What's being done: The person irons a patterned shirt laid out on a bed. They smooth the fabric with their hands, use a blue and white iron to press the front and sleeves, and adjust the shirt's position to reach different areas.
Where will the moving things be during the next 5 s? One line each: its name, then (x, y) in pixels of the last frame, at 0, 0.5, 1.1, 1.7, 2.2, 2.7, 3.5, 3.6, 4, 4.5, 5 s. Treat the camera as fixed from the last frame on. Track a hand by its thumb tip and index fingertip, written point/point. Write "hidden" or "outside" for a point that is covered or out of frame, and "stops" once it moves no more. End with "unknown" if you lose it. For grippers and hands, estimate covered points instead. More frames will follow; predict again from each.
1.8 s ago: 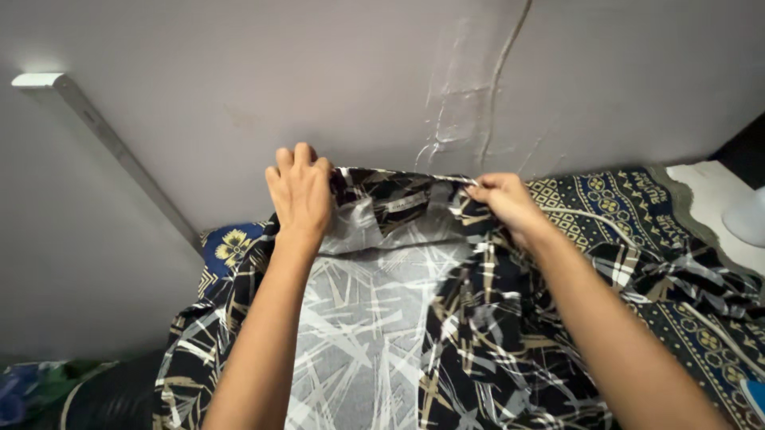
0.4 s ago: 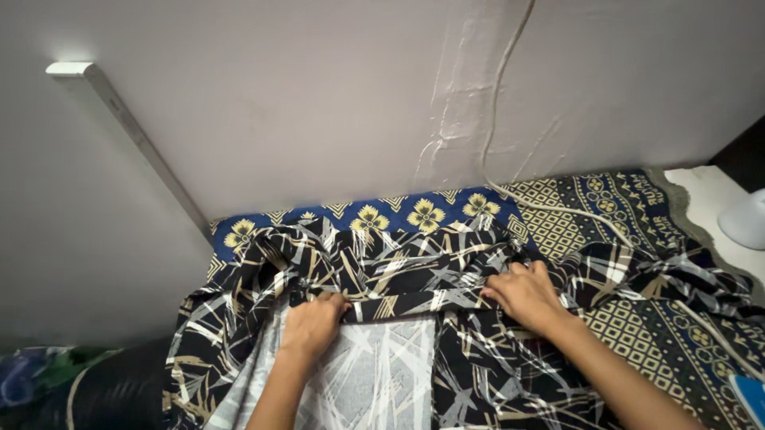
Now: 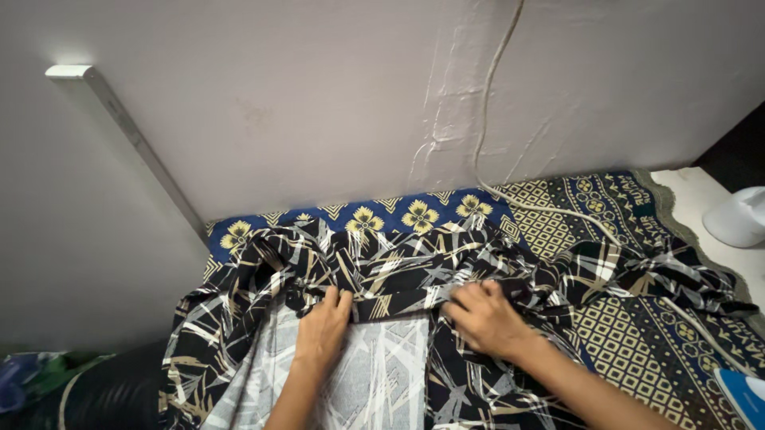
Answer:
black patterned shirt: (412, 340) (413, 330) (413, 296) (415, 341) (415, 425) outside outside outside outside (441, 381) (430, 325)
left hand: (333, 319)/(342, 302) (397, 249)/(383, 231) (422, 226)/(412, 211) (411, 374)/(403, 338) outside outside outside outside outside (443, 337)/(435, 317) (468, 228)/(439, 206)
right hand: (454, 315)/(448, 304) (441, 217)/(445, 208) (453, 168)/(462, 158) (496, 338)/(491, 312) outside/(537, 411) outside outside outside outside (621, 343)/(616, 307) (613, 257)/(599, 250)

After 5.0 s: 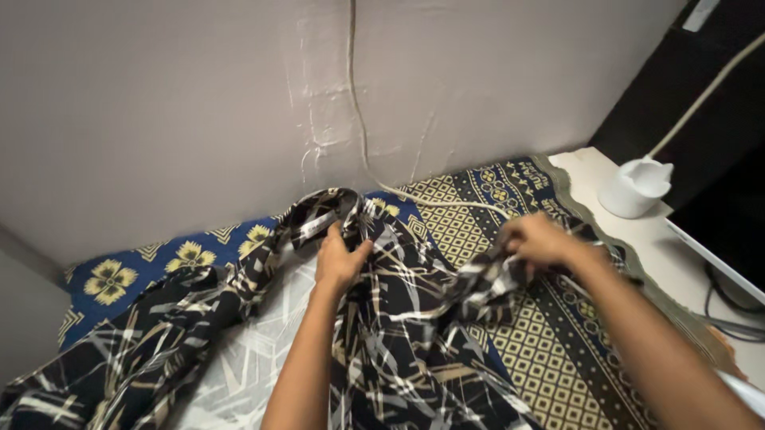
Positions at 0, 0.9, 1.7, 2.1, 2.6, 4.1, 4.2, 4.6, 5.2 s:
black patterned shirt: (341, 352) (348, 341) (351, 338) (347, 366) (324, 390) (343, 364) (343, 369) outside outside
left hand: (368, 241)/(337, 221) (347, 235)/(333, 229) (340, 254)/(317, 219) (339, 330)/(327, 294) (134, 421)/(113, 393) (102, 405)/(89, 386) outside/(126, 422) outside outside
right hand: (511, 247)/(499, 242) (430, 230)/(427, 214) (433, 233)/(439, 220) (360, 384)/(356, 334) (261, 387)/(262, 351) (305, 299)/(326, 262) (302, 308)/(322, 268) (294, 379)/(309, 332) outside/(291, 410)

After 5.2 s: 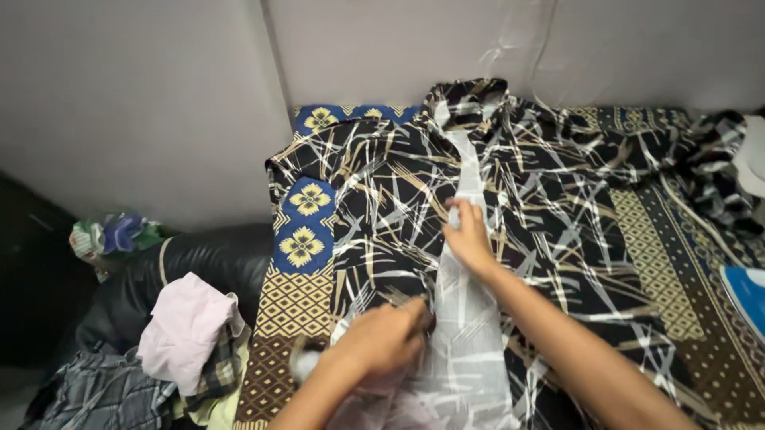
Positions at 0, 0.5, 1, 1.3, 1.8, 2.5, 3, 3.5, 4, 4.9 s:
black patterned shirt: (472, 257) (462, 276) (473, 270) (469, 263) (475, 250) (478, 224) (471, 219) (475, 215) (473, 218) (490, 238)
left hand: (418, 338)/(416, 315) (423, 313)/(422, 289) (449, 377)/(445, 325) (462, 393)/(459, 332) (493, 405)/(506, 375) (444, 146)/(447, 144) (421, 105)/(416, 102) (428, 110)/(432, 83) (461, 107)/(460, 99) (463, 299)/(463, 261)
right hand: (447, 223)/(449, 201) outside/(400, 420) (465, 348)/(450, 336) (448, 245)/(446, 232) (468, 213)/(470, 186) (467, 263)/(464, 241) (453, 288)/(444, 274) (462, 284)/(458, 264) (473, 299)/(469, 281) (492, 318)/(507, 281)

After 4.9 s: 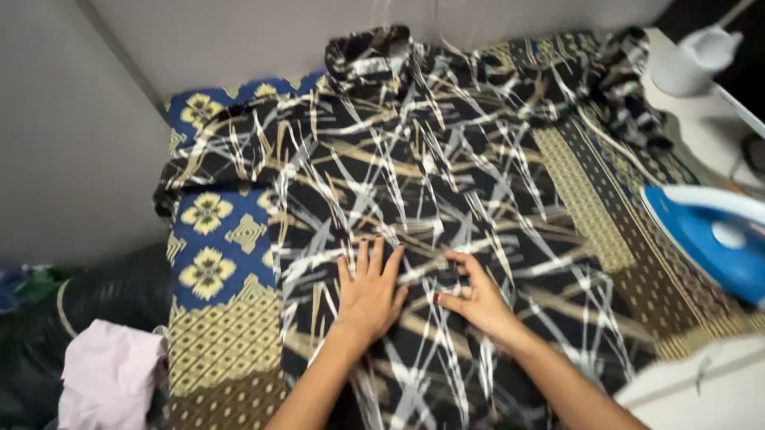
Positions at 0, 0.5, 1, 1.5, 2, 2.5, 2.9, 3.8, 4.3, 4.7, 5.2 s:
black patterned shirt: (418, 215) (424, 256) (420, 249) (402, 256) (403, 231) (409, 183) (407, 167) (388, 162) (393, 151) (387, 144) (393, 161)
left hand: (405, 287)/(397, 246) (351, 377)/(347, 343) (317, 379)/(298, 376) (315, 401)/(311, 399) (287, 278)/(292, 276) (218, 180)/(231, 177) (175, 154)/(180, 152) (232, 103)/(227, 98) (274, 86)/(270, 85) (279, 105)/(265, 79) (268, 132)/(264, 107)
right hand: (439, 299)/(446, 255) (464, 360)/(490, 313) (466, 376)/(498, 337) (483, 379)/(495, 330) (351, 317)/(350, 275) (342, 290)/(331, 268) (318, 177)/(314, 125) (327, 182)/(318, 123) (298, 159)/(317, 122) (300, 154)/(321, 116) (335, 117)/(357, 95)

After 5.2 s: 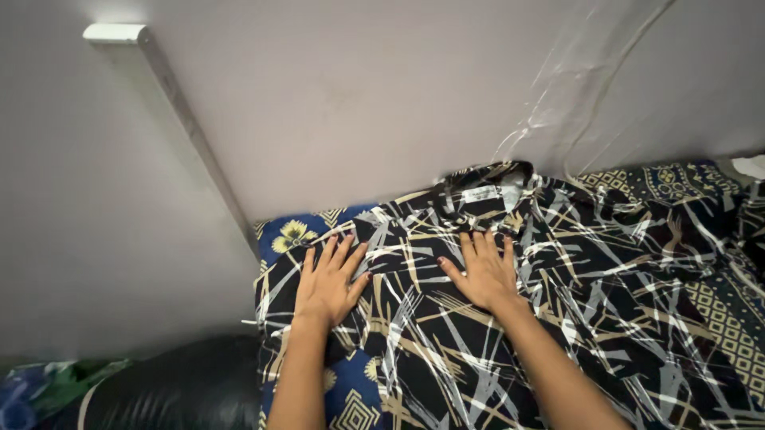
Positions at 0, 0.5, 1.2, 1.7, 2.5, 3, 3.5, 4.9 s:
black patterned shirt: (520, 334) (530, 341) (524, 367) (541, 378) (547, 392) outside outside outside
left hand: (368, 279)/(364, 246) (366, 283)/(356, 272) (339, 322)/(323, 335) (399, 363)/(374, 378) (384, 422)/(367, 426) outside outside outside
right hand: (444, 264)/(466, 235) (407, 346)/(408, 300) (477, 354)/(495, 307) (477, 356)/(494, 310) (482, 365)/(497, 317) outside outside outside

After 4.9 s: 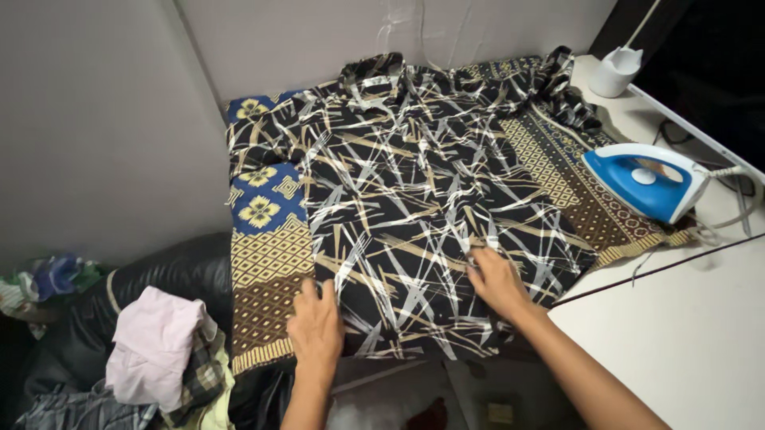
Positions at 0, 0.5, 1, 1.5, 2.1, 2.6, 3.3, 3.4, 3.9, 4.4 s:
black patterned shirt: (412, 197) (412, 193) (407, 183) (404, 170) (403, 167) (405, 163) (400, 163) (397, 166) (400, 154) (401, 157)
left hand: (331, 312)/(328, 294) (435, 301)/(432, 275) (442, 192)/(443, 198) (410, 119)/(398, 101) (394, 110)/(390, 98) (400, 110)/(399, 98) (387, 101)/(386, 101) (380, 106)/(380, 102) (435, 119)/(423, 100) (433, 130)/(422, 109)
right hand: (469, 269)/(471, 252) (491, 278)/(479, 262) (493, 246)/(479, 238) (465, 245)/(456, 245) (449, 233)/(441, 230) (433, 190)/(431, 173) (429, 203)/(426, 182) (429, 201)/(426, 180) (459, 159)/(454, 148) (504, 161)/(502, 150)

